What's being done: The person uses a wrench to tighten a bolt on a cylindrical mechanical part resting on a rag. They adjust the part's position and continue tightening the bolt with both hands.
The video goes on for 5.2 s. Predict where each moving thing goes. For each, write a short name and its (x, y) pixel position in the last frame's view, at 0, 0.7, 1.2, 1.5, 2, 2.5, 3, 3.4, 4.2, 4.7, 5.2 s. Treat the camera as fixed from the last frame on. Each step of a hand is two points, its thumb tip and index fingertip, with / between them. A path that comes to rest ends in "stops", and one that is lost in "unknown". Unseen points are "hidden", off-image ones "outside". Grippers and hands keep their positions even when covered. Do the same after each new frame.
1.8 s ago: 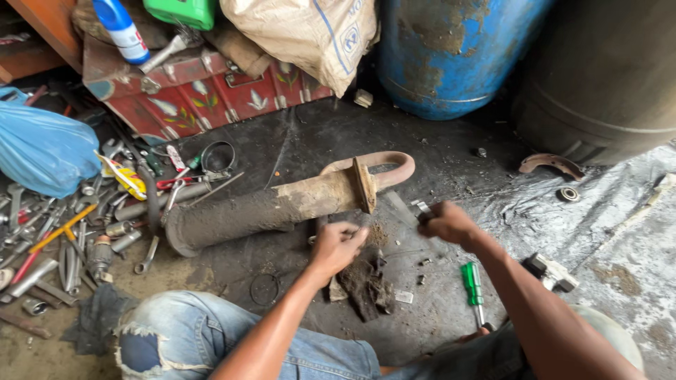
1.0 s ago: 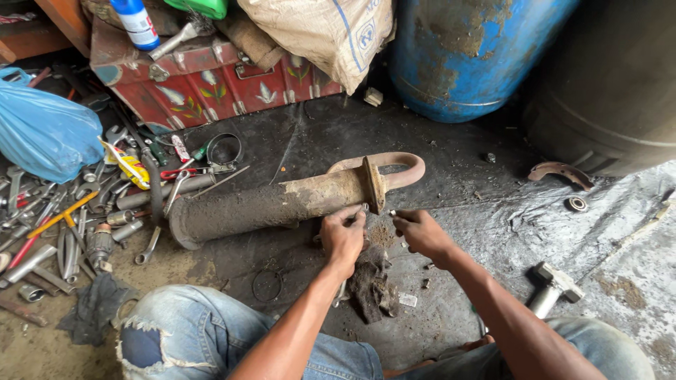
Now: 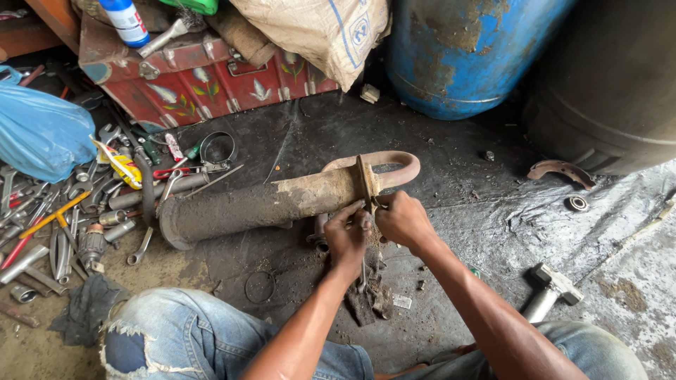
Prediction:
long offset ring wrench: (363, 259) (366, 260) (361, 238) (366, 255) (364, 249) (365, 251) (363, 252) (362, 253) (366, 236) (361, 257) (357, 261)
right hand: (386, 214)/(379, 205) (381, 216)/(379, 214) (377, 227)/(383, 210) (392, 216)/(386, 200) (387, 217)/(377, 201) (385, 191)/(383, 200) (368, 191)/(368, 200) (366, 196)/(369, 206) (379, 228)/(384, 208) (396, 209)/(386, 210) (381, 193)/(386, 203)

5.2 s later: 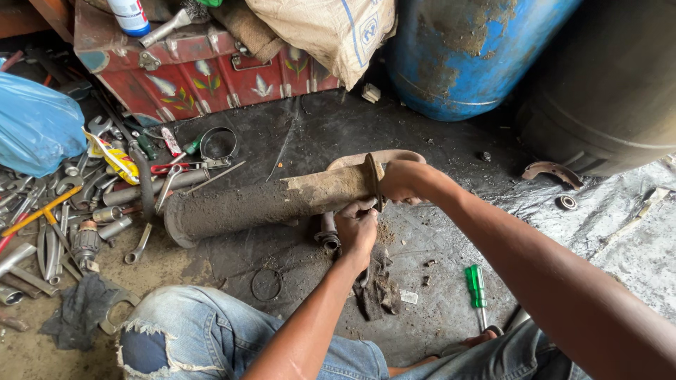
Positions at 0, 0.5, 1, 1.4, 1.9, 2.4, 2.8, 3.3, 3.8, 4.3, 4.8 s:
long offset ring wrench: (369, 259) (377, 254) (373, 251) (370, 252) (382, 237) (374, 222) (372, 250) (370, 252) (390, 225) (364, 258) (365, 255)
short silver combination wrench: hidden hidden hidden hidden (395, 210) (403, 208) (409, 208) (387, 199) (396, 205) (405, 211) (393, 193)
left hand: (374, 213)/(376, 204) (374, 210)/(377, 208) (373, 212)/(375, 206) (374, 212)/(376, 205) (373, 202)/(380, 205) (375, 200)/(378, 197) (373, 215)/(375, 204) (372, 211)/(374, 207) (374, 199)/(378, 203) (374, 212)/(376, 203) (375, 209)/(376, 206)
right hand: (394, 191)/(398, 200) (395, 201)/(401, 206) (385, 190)/(395, 195) (381, 196)/(388, 197) (396, 205)/(393, 210) (393, 226)/(397, 221) (407, 212)/(404, 205) (395, 196)/(403, 202) (395, 226)/(395, 223) (405, 213)/(411, 221) (403, 196)/(412, 206)

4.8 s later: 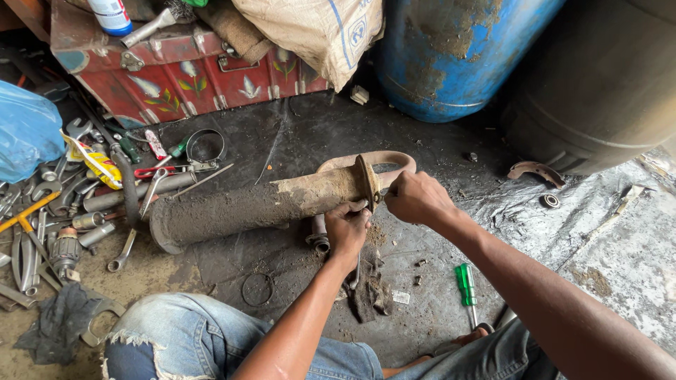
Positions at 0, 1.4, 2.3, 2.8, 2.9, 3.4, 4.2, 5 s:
long offset ring wrench: (359, 255) (365, 250) (377, 246) (366, 253) (361, 263) (367, 256) (364, 254) (372, 248)
short silver combination wrench: (387, 193) (398, 204) (394, 207) (400, 202) (405, 198) (401, 197) (405, 200) (407, 199)
right hand: (397, 197)/(405, 206) (394, 207)/(394, 210) (395, 209)/(393, 216) (395, 200)/(395, 206) (388, 195)/(388, 210) (385, 195)/(382, 205) stops

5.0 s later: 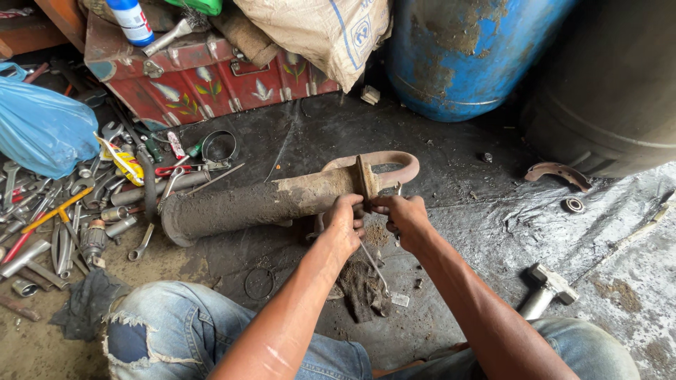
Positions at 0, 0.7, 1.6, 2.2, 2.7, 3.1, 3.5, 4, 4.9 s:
long offset ring wrench: (364, 248) (361, 243) (347, 271) (339, 274) (339, 254) (337, 253) (340, 253) (341, 274) (344, 268)
short silver combination wrench: (399, 201) (399, 200) (421, 202) (402, 226) (394, 229) (384, 231) (381, 230) (378, 230) (383, 234)
small rusty bolt with nut: (369, 205) (369, 204) (372, 228) (366, 238) (361, 237) (357, 234) stops
left hand: (360, 200)/(360, 204) (360, 201)/(355, 201) (369, 228)/(371, 227) (364, 240)/(366, 237) (364, 238)/(364, 235) (360, 237)/(360, 233) (356, 241)/(359, 234) (357, 237)/(363, 241) (355, 236)/(357, 236)
right hand: (379, 201)/(374, 205) (378, 199)/(377, 205) (400, 206)/(398, 209) (375, 242)/(376, 236) (370, 240)/(371, 234) (367, 240)/(372, 236) (363, 238)/(368, 233) (361, 238)/(361, 225) (363, 241)/(363, 231)

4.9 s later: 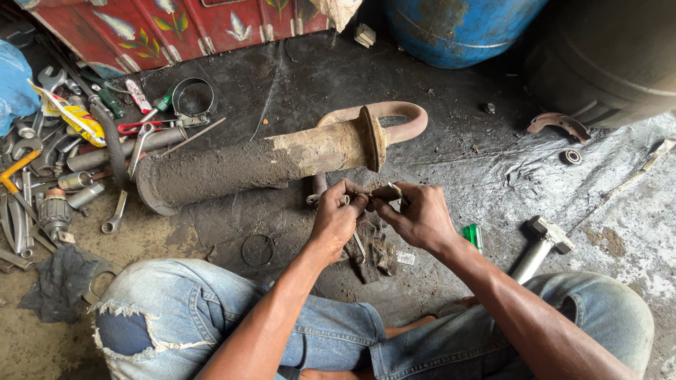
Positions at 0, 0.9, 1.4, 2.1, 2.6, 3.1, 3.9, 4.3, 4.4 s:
long offset ring wrench: (354, 234) (353, 215) (360, 214) (356, 238) (366, 232) (326, 226) (250, 213) (217, 161) (216, 162)
short silver combination wrench: (399, 196) (392, 191) (388, 194) hidden hidden (392, 221) (407, 207) hidden hidden
left hand: (364, 199)/(367, 199) (369, 205)/(368, 204) (364, 214)/(371, 207) (345, 177)/(333, 181) (357, 191)/(355, 189) (331, 200)/(324, 203) (300, 224)/(299, 224) (299, 169)/(290, 160) (309, 152)/(297, 142)
right hand: (378, 205)/(376, 194) (382, 190)/(385, 218) (382, 195)/(379, 218) (385, 217)/(389, 227) (381, 221)/(374, 237) (378, 228)/(384, 227) (396, 215)/(403, 212) (397, 213)/(410, 218) (392, 217)/(401, 221)

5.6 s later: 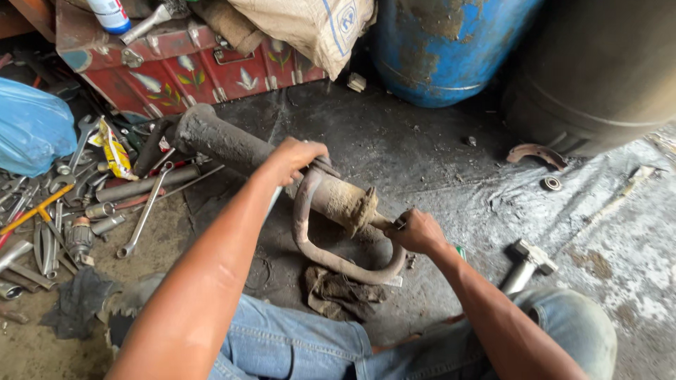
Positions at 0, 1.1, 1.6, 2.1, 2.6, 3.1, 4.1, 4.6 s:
rusty exhaust muffler with curved pipe: (293, 179) (286, 201) (279, 192) (271, 172) (264, 184) (273, 190) (268, 188) (262, 185)
long offset ring wrench: (276, 196) (249, 204) (243, 200) (237, 213) (226, 218) (252, 200) (243, 216) (244, 224)
short silver combination wrench: (400, 223) hidden (397, 244) (402, 262) (393, 275) (383, 280) (381, 297) (381, 297)
left hand: (327, 152)/(316, 162) (303, 196)/(301, 194) (296, 196)/(287, 197) (303, 200)/(288, 194) (299, 212)/(279, 213) (306, 197)/(294, 183) (304, 206)/(288, 214) (300, 204)/(290, 216)
right hand: (384, 232)/(403, 236) (389, 265)/(387, 260) (394, 254)/(392, 247) (396, 240)/(389, 224) (386, 268)/(377, 264) (385, 281)/(372, 268) (365, 280)/(374, 266) (374, 207)/(368, 203)

